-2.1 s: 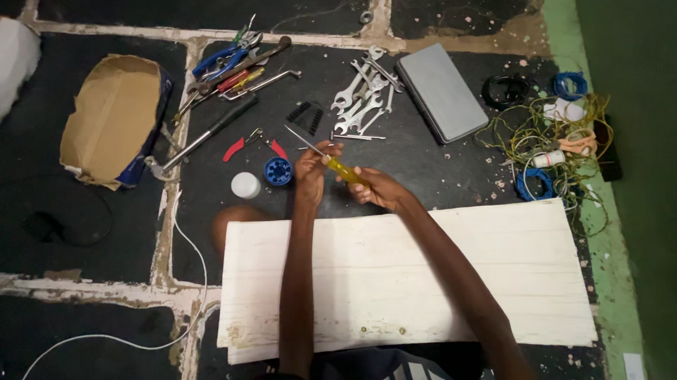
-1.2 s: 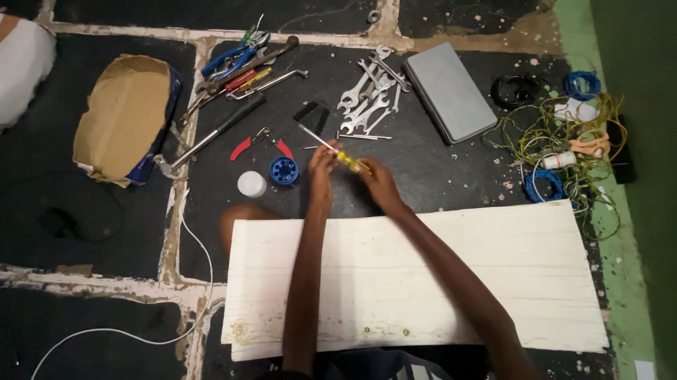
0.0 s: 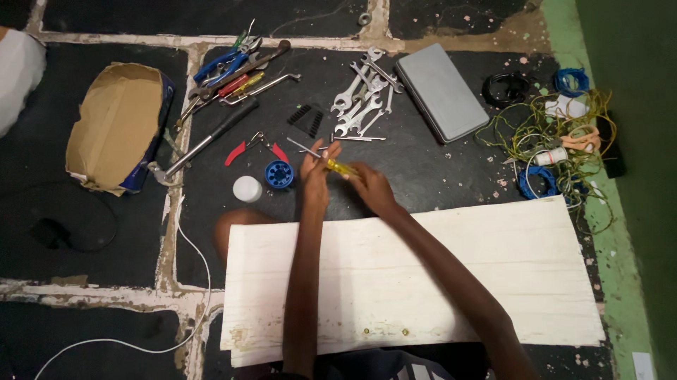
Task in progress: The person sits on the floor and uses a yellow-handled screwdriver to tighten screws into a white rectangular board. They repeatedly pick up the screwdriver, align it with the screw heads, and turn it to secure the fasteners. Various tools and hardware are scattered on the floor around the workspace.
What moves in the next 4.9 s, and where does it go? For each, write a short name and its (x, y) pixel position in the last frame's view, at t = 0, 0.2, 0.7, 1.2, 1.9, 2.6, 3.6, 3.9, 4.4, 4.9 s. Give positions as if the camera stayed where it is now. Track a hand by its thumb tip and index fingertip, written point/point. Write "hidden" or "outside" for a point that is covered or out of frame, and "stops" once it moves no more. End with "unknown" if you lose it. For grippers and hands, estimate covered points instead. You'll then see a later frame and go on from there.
left hand: (325, 152)/(322, 140) (323, 158)/(323, 153) (325, 157)/(323, 145) (325, 159)/(322, 155) (325, 156)/(330, 142) (325, 157)/(328, 148) stops

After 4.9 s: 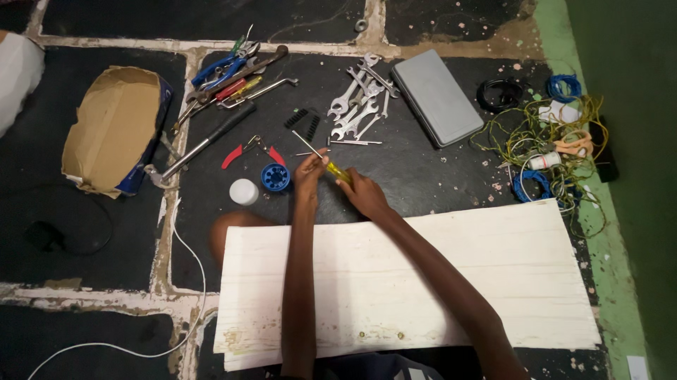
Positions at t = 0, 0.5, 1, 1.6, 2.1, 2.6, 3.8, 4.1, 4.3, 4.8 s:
yellow screwdriver handle: (337, 172) (337, 176) (355, 163) (379, 155) (365, 155) (365, 161) (362, 163) (362, 164) (355, 165) (364, 164)
straight steel screwdriver shaft: (308, 145) (303, 159) (311, 156) hidden hidden hidden hidden hidden hidden hidden
left hand: (327, 160)/(325, 152) (326, 167)/(322, 165) (329, 161)/(330, 160) (377, 184)/(367, 162) (360, 171)/(361, 162) (363, 173)/(360, 160) (363, 177)/(357, 158) (353, 169)/(354, 154) (353, 176)/(349, 164) (365, 179)/(362, 168)
right hand: (339, 182)/(346, 177) (342, 186)/(347, 176) (354, 169)/(361, 158) (365, 158)/(386, 149) (365, 156)/(363, 138) (362, 165)/(371, 147) (365, 162)/(362, 145) (350, 172)/(360, 154) (367, 173)/(351, 150) (350, 169)/(370, 156)

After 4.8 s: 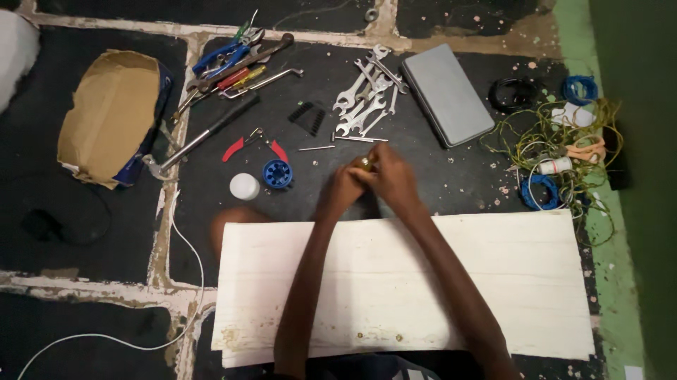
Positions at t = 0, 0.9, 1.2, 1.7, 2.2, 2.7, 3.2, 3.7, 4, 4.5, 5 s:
yellow screwdriver handle: (366, 164) (370, 162) (378, 168) (368, 168) (382, 170) (387, 168) (409, 152) (354, 161) (355, 168) (352, 170) (339, 176)
straight steel screwdriver shaft: hidden hidden hidden hidden hidden hidden (356, 153) (314, 140) (310, 143) (313, 143) (320, 164)
left hand: (367, 178)/(364, 166) (368, 181)/(363, 161) (374, 185)/(371, 167) (362, 175)/(361, 158) (362, 179)/(368, 167) (371, 186)/(369, 165) (348, 159)/(335, 137) (335, 154)/(328, 134) (336, 154)/(326, 133) (333, 153)/(326, 133) (329, 150)/(323, 127)
right hand: (352, 170)/(374, 157) (373, 168)/(371, 153) (363, 173)/(379, 156) (365, 174)/(364, 159) (362, 170)/(385, 165) (374, 163)/(394, 160) (431, 134)/(435, 148) (369, 167)/(372, 162) (354, 179)/(359, 164) (349, 182)/(350, 166) (351, 183)/(341, 180)

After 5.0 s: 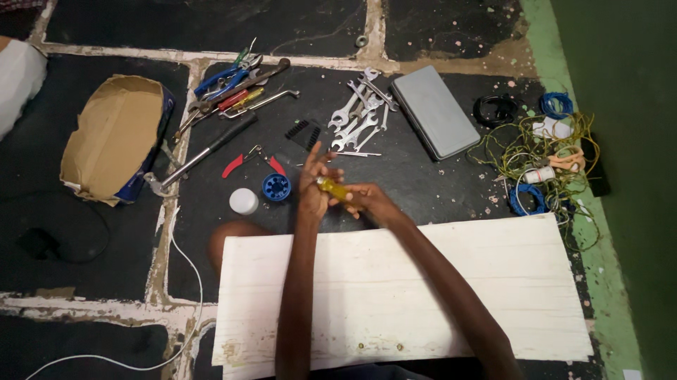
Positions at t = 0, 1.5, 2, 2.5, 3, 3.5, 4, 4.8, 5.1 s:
yellow screwdriver handle: (334, 189) (344, 180) (344, 182) (337, 187) (329, 189) (321, 192) (329, 187) (322, 190) (318, 194)
straight steel screwdriver shaft: (316, 177) (308, 152) (303, 154) (296, 155) (286, 157) (280, 165) (293, 154) (275, 158) (271, 164)
left hand: (325, 164)/(319, 142) (327, 167)/(326, 161) (313, 161)/(318, 159) (303, 161)/(309, 161) (294, 162)/(300, 164) (285, 167)/(291, 167) (304, 163)/(308, 163) (294, 166)/(296, 170) (288, 168)/(288, 167)
right hand: (346, 195)/(337, 193) (355, 179)/(347, 186) (355, 178)/(350, 191) (346, 185)/(335, 194) (341, 187)/(331, 199) (330, 199)/(327, 204) (340, 190)/(336, 201) (336, 201)/(332, 193) (332, 206)/(329, 195)

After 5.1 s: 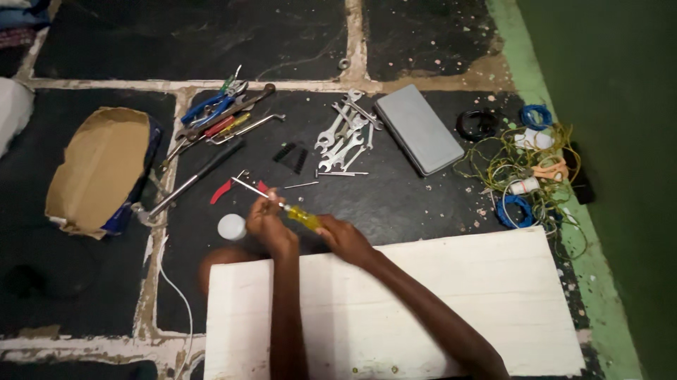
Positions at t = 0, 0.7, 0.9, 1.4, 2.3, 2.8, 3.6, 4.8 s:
yellow screwdriver handle: (304, 217) (317, 220) (317, 218) (307, 227) (345, 211) (339, 213) (340, 215) (348, 222)
straight steel screwdriver shaft: (256, 190) (274, 199) (273, 194) (261, 201) (246, 200) (247, 209) hidden hidden
T-shaped steel hammer attachment: (330, 179) (330, 179) (330, 179) (330, 179) (330, 179) (330, 179) (330, 179) (315, 183)
left hand: (273, 193)/(273, 192) (250, 186)/(258, 176) (265, 190)/(277, 183) (252, 199)/(264, 200) (248, 201)/(260, 199) (247, 207)/(255, 208) (256, 213)/(257, 206) (353, 229)/(343, 225)
right hand: (318, 230)/(315, 218) (330, 221)/(323, 223) (328, 223)/(322, 228) (315, 234)/(311, 238) (345, 218)/(347, 227) (341, 219)/(344, 228) (338, 221)/(339, 227) (340, 195)/(335, 187)

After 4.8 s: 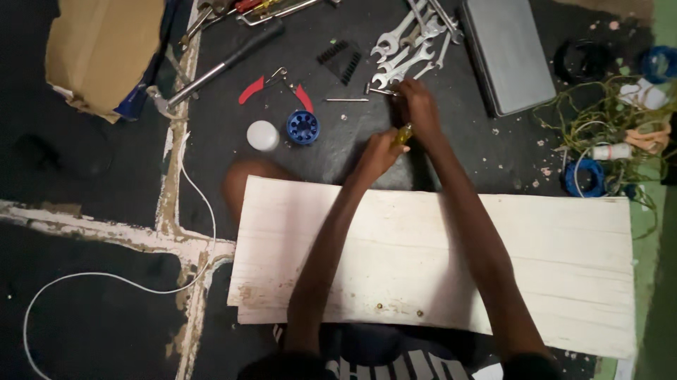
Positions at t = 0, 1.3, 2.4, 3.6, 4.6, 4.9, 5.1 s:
yellow screwdriver handle: (402, 136) (400, 133) (405, 137) (408, 144) (405, 154) stops
T-shaped steel hammer attachment: (387, 92) (445, 117) (455, 120) (454, 117) (450, 125) stops
left hand: (407, 146)/(396, 139) (409, 139)/(401, 126) (403, 143)/(407, 127) (410, 150)/(404, 144) (408, 158)/(403, 151) (409, 158)/(406, 152) (405, 158)/(401, 150)
right hand: (402, 102)/(398, 91) (446, 113)/(443, 112) (457, 118)/(453, 115) (457, 116)/(455, 114) (452, 123)/(446, 125) stops

